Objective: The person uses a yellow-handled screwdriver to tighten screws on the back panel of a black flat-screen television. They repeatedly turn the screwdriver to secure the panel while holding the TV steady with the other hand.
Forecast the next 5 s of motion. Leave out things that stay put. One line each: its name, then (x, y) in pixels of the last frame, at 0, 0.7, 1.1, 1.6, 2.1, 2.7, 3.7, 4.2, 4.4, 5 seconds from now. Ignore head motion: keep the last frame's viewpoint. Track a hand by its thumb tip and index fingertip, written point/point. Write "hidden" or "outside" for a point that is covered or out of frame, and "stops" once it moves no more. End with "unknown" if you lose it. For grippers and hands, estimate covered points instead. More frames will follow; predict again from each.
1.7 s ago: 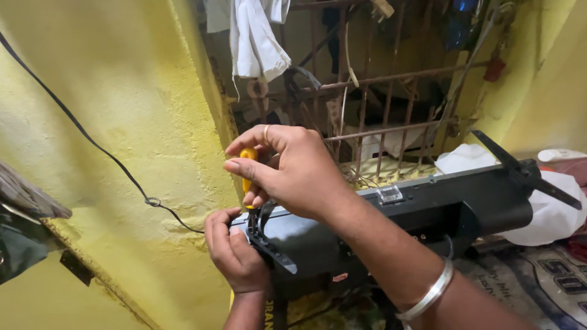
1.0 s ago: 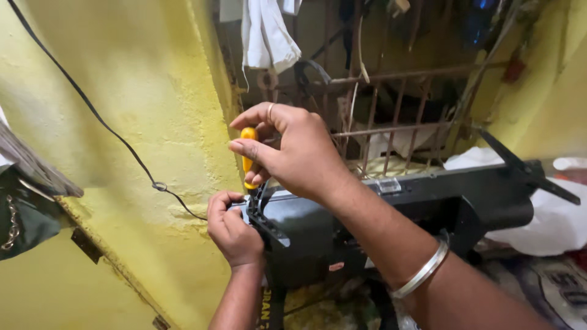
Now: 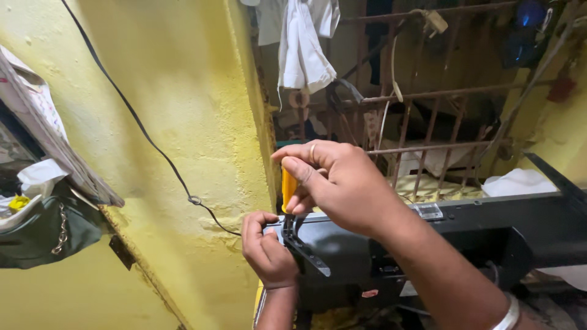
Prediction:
right hand: (287, 162)/(276, 159) (285, 164)/(274, 159) (278, 169)/(283, 166) (282, 166)/(272, 156) (282, 166)/(270, 159) (276, 166)/(269, 160) (281, 166)/(278, 162) (283, 160)/(268, 158) (275, 168)/(273, 163) (287, 163)/(273, 162)

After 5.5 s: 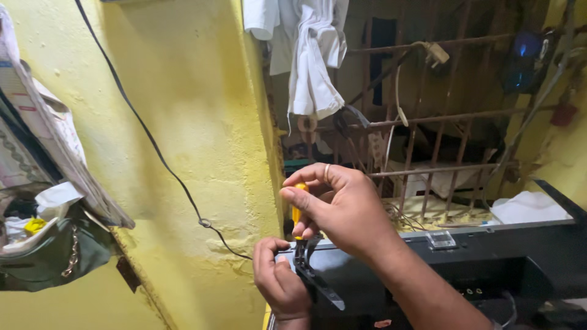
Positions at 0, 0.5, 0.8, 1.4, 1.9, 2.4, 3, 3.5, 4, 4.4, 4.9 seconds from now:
right hand: (289, 192)/(288, 186) (289, 196)/(300, 192) (300, 189)/(289, 182) (286, 198)/(285, 184) (285, 191)/(292, 185) (290, 189)/(288, 184) (291, 187)/(283, 183) (288, 186)/(278, 181) (283, 191)/(287, 183) (291, 187)/(284, 180) (294, 186)/(286, 179)

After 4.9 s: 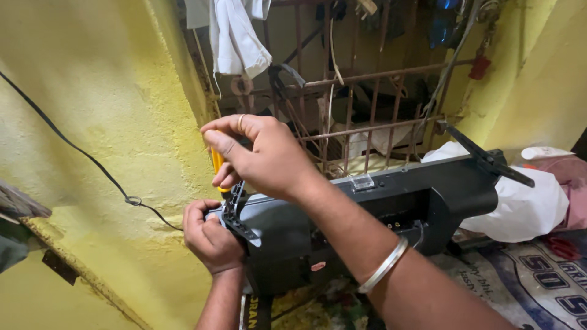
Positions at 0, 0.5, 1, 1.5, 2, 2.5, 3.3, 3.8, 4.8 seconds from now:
right hand: (207, 139)/(203, 135) (203, 148)/(209, 139) (209, 142)/(213, 140) (207, 144)/(198, 137) (204, 148)/(204, 140) (205, 147)/(210, 145) (207, 149)/(209, 136) (207, 147)/(220, 146) (203, 152)/(201, 141)

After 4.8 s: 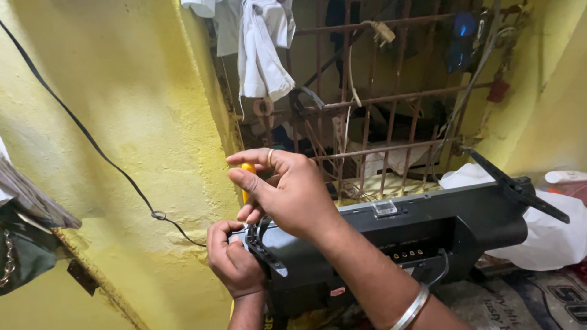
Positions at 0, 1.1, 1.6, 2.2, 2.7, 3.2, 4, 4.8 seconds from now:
right hand: (234, 174)/(231, 162) (238, 169)/(240, 168) (249, 162)/(238, 159) (240, 168)/(229, 164) (238, 173)/(238, 165) (246, 170)/(258, 170) (240, 172)/(256, 170) (240, 172)/(251, 165)

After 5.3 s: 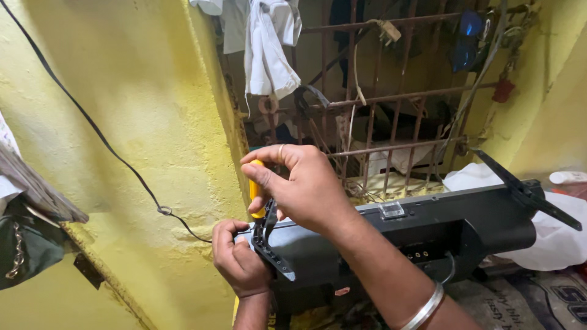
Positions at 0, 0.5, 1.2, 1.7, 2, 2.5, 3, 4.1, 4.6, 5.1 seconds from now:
right hand: (248, 172)/(247, 169) (251, 164)/(243, 161) (250, 164)/(240, 160) (240, 173)/(239, 163) (243, 171)/(249, 165) (248, 170)/(237, 166) (245, 173)/(248, 163) (243, 172)/(240, 165) (252, 163)/(242, 161) (236, 177)/(242, 172)

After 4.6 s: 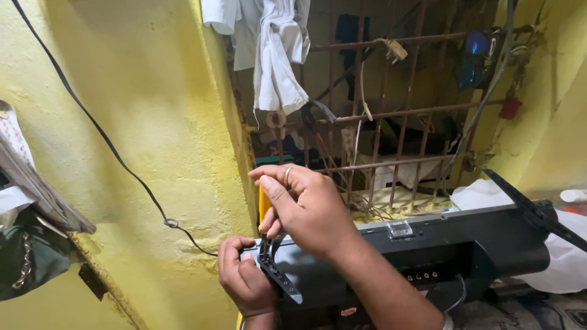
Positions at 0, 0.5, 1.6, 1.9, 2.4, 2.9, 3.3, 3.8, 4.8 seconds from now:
right hand: (262, 183)/(252, 180) (245, 196)/(251, 190) (252, 191)/(250, 186) (252, 193)/(253, 184) (248, 195)/(254, 189) (255, 192)/(246, 190) (253, 197)/(259, 185) (251, 190)/(259, 189) (254, 190)/(252, 181)

